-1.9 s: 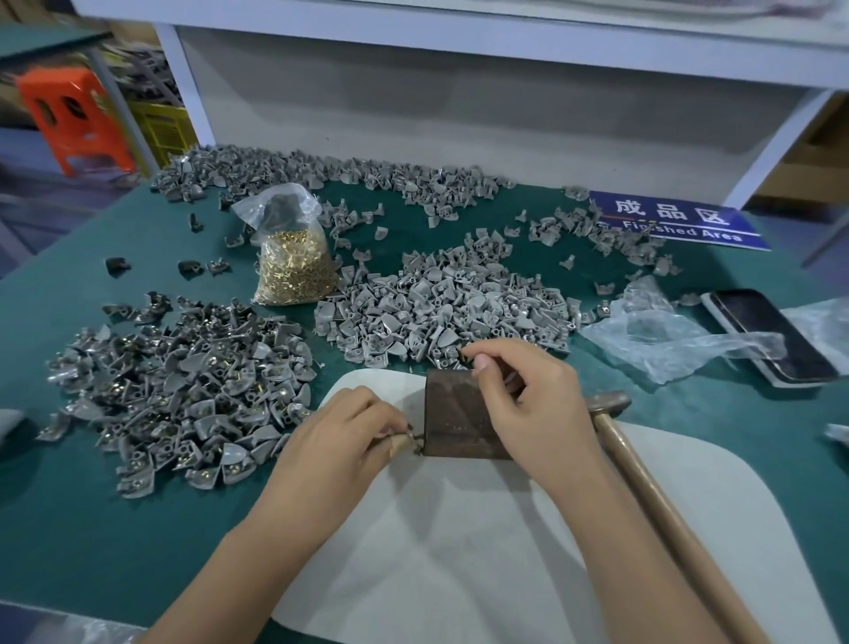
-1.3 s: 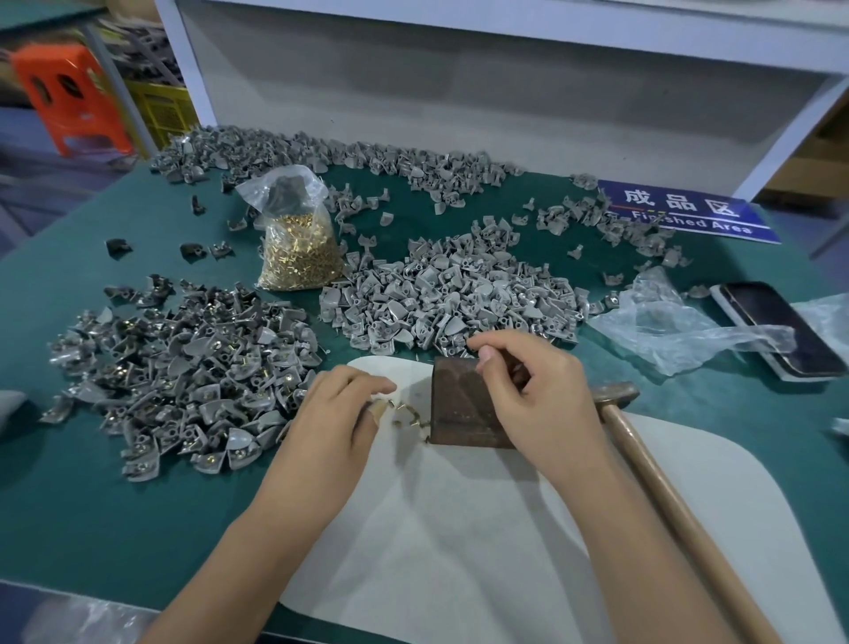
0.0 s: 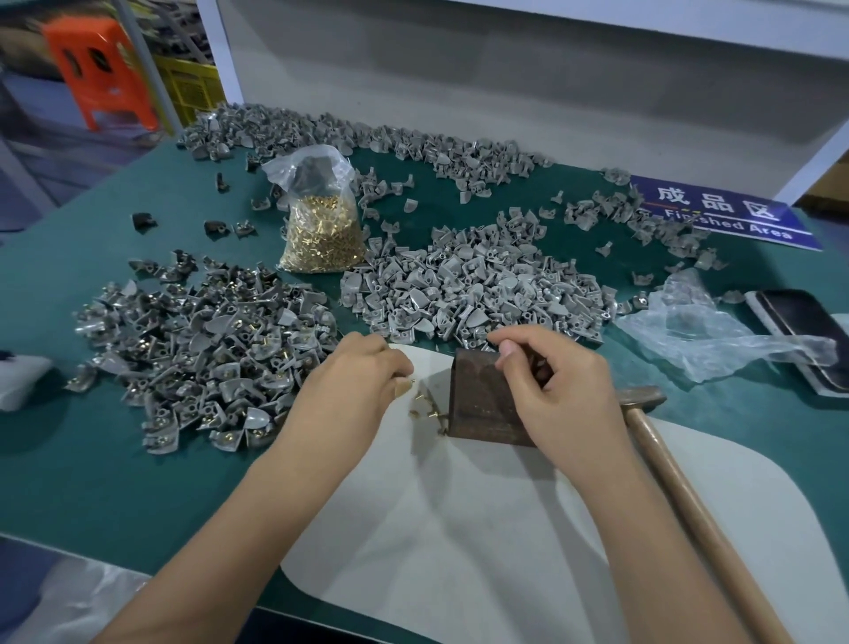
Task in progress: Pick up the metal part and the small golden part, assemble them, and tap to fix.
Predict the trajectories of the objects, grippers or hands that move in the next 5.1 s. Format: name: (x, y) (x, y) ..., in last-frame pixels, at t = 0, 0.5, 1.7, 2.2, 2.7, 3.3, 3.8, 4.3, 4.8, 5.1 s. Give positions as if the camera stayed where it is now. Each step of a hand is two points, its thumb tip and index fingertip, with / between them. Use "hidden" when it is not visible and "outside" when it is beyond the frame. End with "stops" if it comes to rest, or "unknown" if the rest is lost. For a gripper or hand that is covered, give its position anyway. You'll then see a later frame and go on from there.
small grey metal part: hidden hidden hidden hidden (468, 324) (474, 328) (477, 285) (517, 304) (517, 308) (520, 302)
small golden pin: (410, 381) (492, 329) (547, 329) (538, 330) (533, 333) (530, 334) (534, 329) (537, 321) (541, 318) (542, 315)
left hand: (407, 374)/(410, 365) (478, 326)/(485, 330) (477, 334)/(475, 298) (466, 325)/(466, 289) (476, 327)/(480, 314) (468, 329)/(494, 307) (476, 292)/(484, 280) (513, 310)/(517, 309) (511, 312)/(515, 307) (510, 305)/(517, 298)
right hand: (512, 345)/(490, 336) (507, 339)/(503, 320) (553, 330)/(553, 332) (540, 333)/(541, 336) (537, 332)/(535, 335) (534, 334)/(532, 337) (539, 330)/(537, 333) (549, 323)/(547, 322) (553, 316)/(549, 312) (555, 316)/(552, 316)

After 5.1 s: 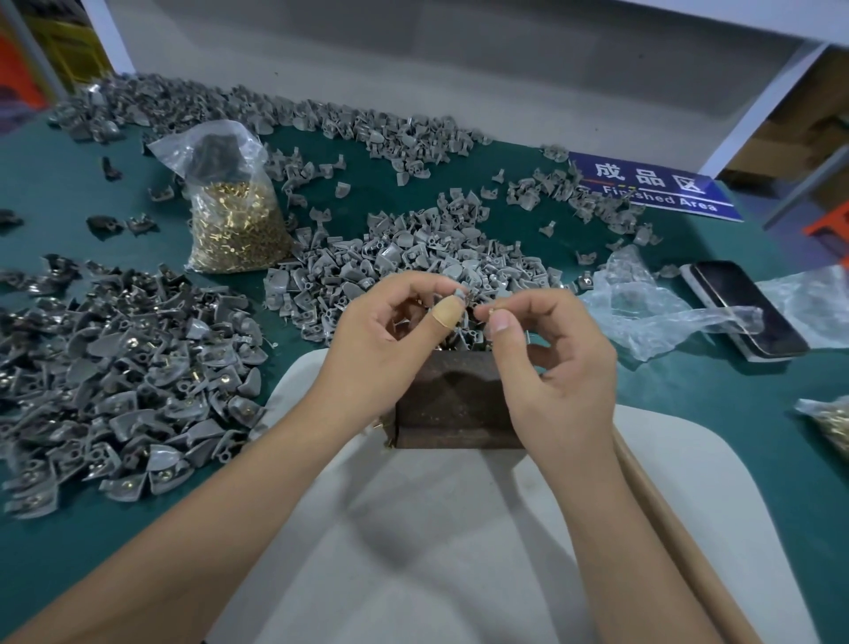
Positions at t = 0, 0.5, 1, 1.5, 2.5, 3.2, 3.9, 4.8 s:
small grey metal part: (464, 296) (475, 325) (483, 327) (470, 311) (472, 321) (468, 325) (468, 329) (470, 322)
small golden pin: (488, 311) (478, 315) (486, 318) (485, 312) (472, 318) stops
left hand: (454, 300)/(461, 291) (472, 329)/(475, 317) (473, 331)/(478, 314) (457, 312)/(460, 292) (458, 324)/(466, 313) (458, 327)/(465, 319) (459, 330)/(470, 320) (461, 321)/(462, 313)
right hand: (502, 310)/(499, 311) (491, 311)/(486, 314) (493, 310)/(487, 309) (496, 313)/(492, 314) (482, 325)/(476, 330) (479, 332)/(470, 338) (477, 338)/(468, 344) (478, 322)/(470, 327)

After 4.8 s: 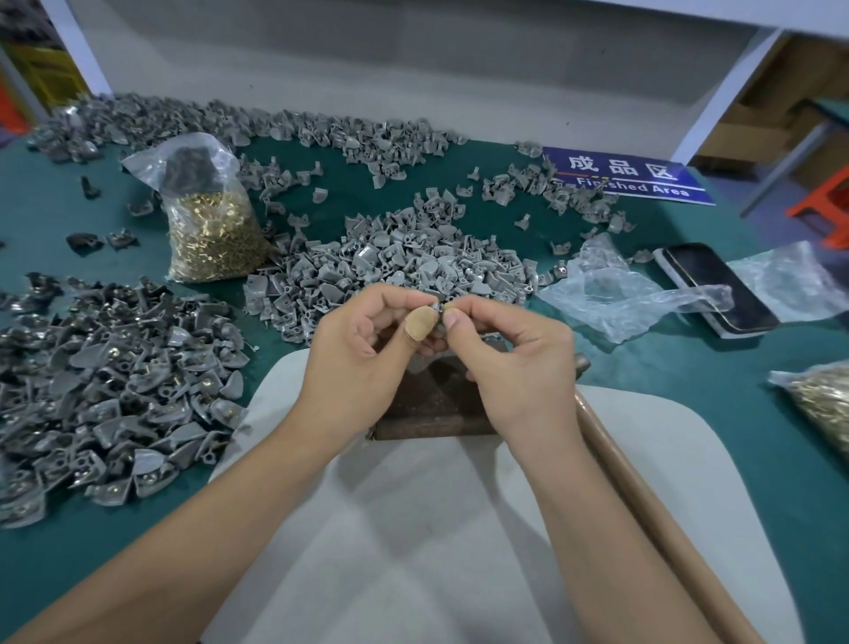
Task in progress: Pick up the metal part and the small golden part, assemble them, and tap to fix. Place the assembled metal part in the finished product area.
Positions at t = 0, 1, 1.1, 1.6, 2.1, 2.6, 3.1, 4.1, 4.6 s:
wooden-handled hammer: (630, 470) (624, 475) (633, 481) (589, 432) (593, 436) (580, 434) (625, 417) (576, 372) (576, 372)
small grey metal part: (439, 313) (454, 366) (450, 368) (450, 367) (453, 368) (449, 368) (447, 370) (325, 356) (123, 369)
small golden pin: (439, 309) (454, 364) (450, 365) (450, 365) (452, 365) (447, 365) (447, 367) (325, 356) (123, 369)
left hand: (430, 313)/(431, 305) (452, 359)/(448, 358) (445, 363)/(443, 360) (439, 360)/(440, 356) (442, 354)/(441, 353) (436, 358)/(441, 354) (436, 356)/(441, 352) (300, 362)/(304, 355) (92, 384)/(100, 367)
right hand: (447, 313)/(438, 317) (567, 419)/(591, 392) (587, 428)/(598, 409) (525, 366)/(517, 393) (535, 361)/(534, 386) (516, 368)/(521, 398) (583, 365)/(567, 349) (330, 370)/(327, 339) (137, 366)/(128, 333)

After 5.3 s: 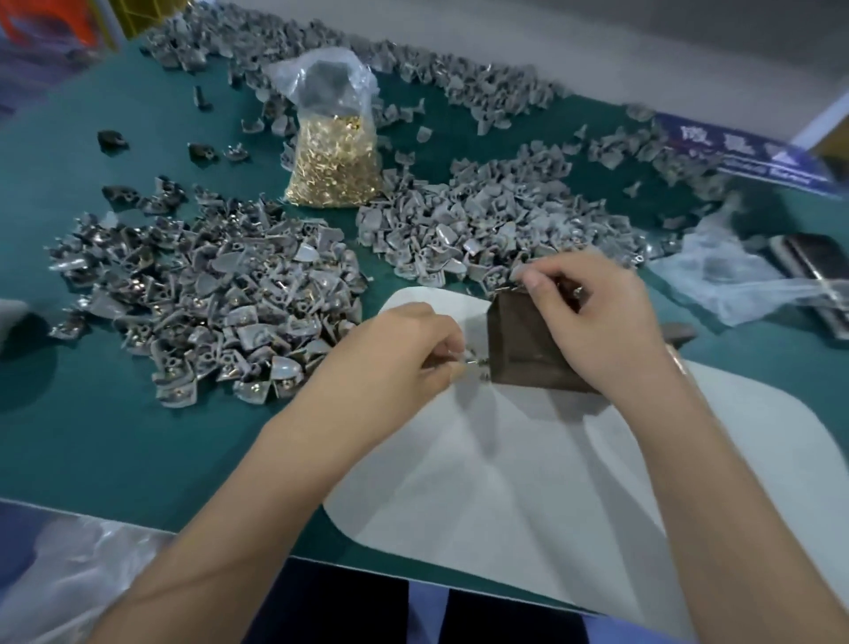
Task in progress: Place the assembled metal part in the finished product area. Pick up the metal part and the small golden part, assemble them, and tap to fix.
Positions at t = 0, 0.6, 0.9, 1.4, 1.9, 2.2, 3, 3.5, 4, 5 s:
small grey metal part: hidden hidden hidden hidden hidden hidden hidden (543, 262) (546, 235) (582, 270)
small golden pin: (470, 360) (581, 240) (588, 245) (599, 277) (566, 293) (627, 272) (578, 291) (608, 266) (605, 260) (583, 269)
left hand: (459, 363)/(462, 349) (580, 232)/(575, 264) (586, 230)/(589, 259) (507, 226)/(512, 219) (528, 296)/(535, 272) (514, 313)/(536, 283) (523, 308)/(542, 296) (538, 259)/(543, 256) (538, 235)/(553, 219) (574, 264)/(591, 252)
right hand: (533, 273)/(521, 275) (589, 249)/(594, 227) (590, 249)/(601, 233) (599, 274)/(600, 280) (569, 290)/(567, 299) (629, 272)/(623, 277) (580, 287)/(579, 296) (611, 263)/(604, 269) (606, 257)/(604, 264) (589, 275)/(585, 271)

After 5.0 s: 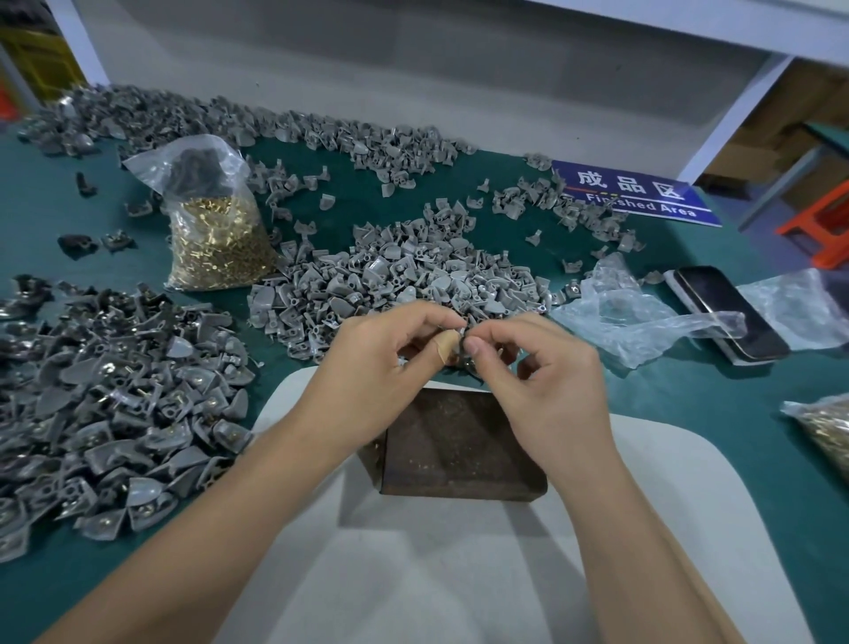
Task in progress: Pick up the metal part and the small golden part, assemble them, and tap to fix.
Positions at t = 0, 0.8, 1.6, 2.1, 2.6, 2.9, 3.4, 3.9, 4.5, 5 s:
wooden-handled hammer: (663, 524) (663, 524) (663, 524) (663, 524) (659, 538) (705, 554) (672, 581) (654, 569) (658, 550) (647, 552)
small grey metal part: (462, 341) (462, 331) (463, 322) (471, 324) (484, 439) (484, 436) (474, 432) (472, 429) stops
small golden pin: (464, 339) (465, 326) (464, 317) (471, 318) (484, 437) (484, 433) (474, 431) (472, 427) stops
left hand: (452, 336)/(466, 323) (455, 330)/(462, 318) (452, 325)/(459, 314) (463, 328)/(467, 313) (475, 429)/(479, 427) (471, 430)/(469, 425) (465, 421)/(460, 416) (464, 420)/(457, 407) (460, 425)/(451, 417) (453, 424)/(451, 422)
right hand: (472, 344)/(465, 342) (473, 335)/(463, 333) (476, 325)/(468, 318) (483, 326)/(472, 318) (589, 442)/(615, 426) (645, 451)/(639, 454) (585, 458)/(559, 455) (578, 442)/(548, 404) (584, 442)/(557, 394) (571, 443)/(542, 406)

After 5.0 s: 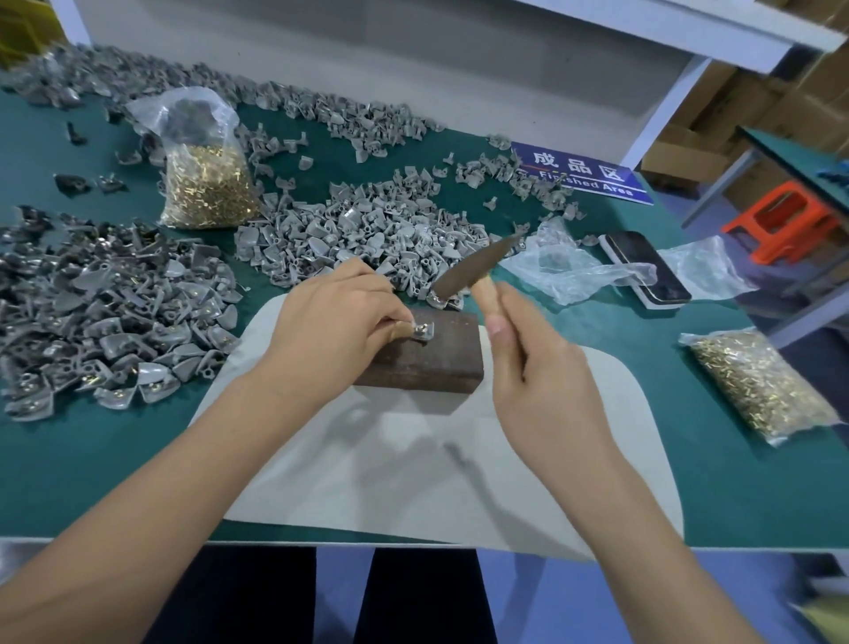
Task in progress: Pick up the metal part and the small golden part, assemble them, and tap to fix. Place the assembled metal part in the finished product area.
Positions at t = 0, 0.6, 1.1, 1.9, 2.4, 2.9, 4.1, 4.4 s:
wooden-handled hammer: (529, 359) (540, 376) (556, 407) (465, 385) (465, 385) (465, 385) hidden hidden
small grey metal part: hidden hidden hidden hidden hidden hidden (388, 290) (385, 234)
small golden pin: hidden hidden hidden hidden hidden (336, 329) (427, 256) (420, 247)
left hand: (410, 326)/(409, 325) (414, 326)/(408, 322) (395, 335)/(390, 339) (146, 281)/(137, 275) (283, 314)/(288, 317) (304, 297)/(310, 300) (388, 294)/(392, 284) (382, 238)/(387, 213)
right hand: (495, 321)/(477, 302) (497, 329)/(480, 303) (536, 385)/(519, 328) (270, 283)/(264, 288) (348, 299)/(348, 313) (334, 320)/(349, 329) (430, 257)/(429, 248) (428, 250)/(424, 239)

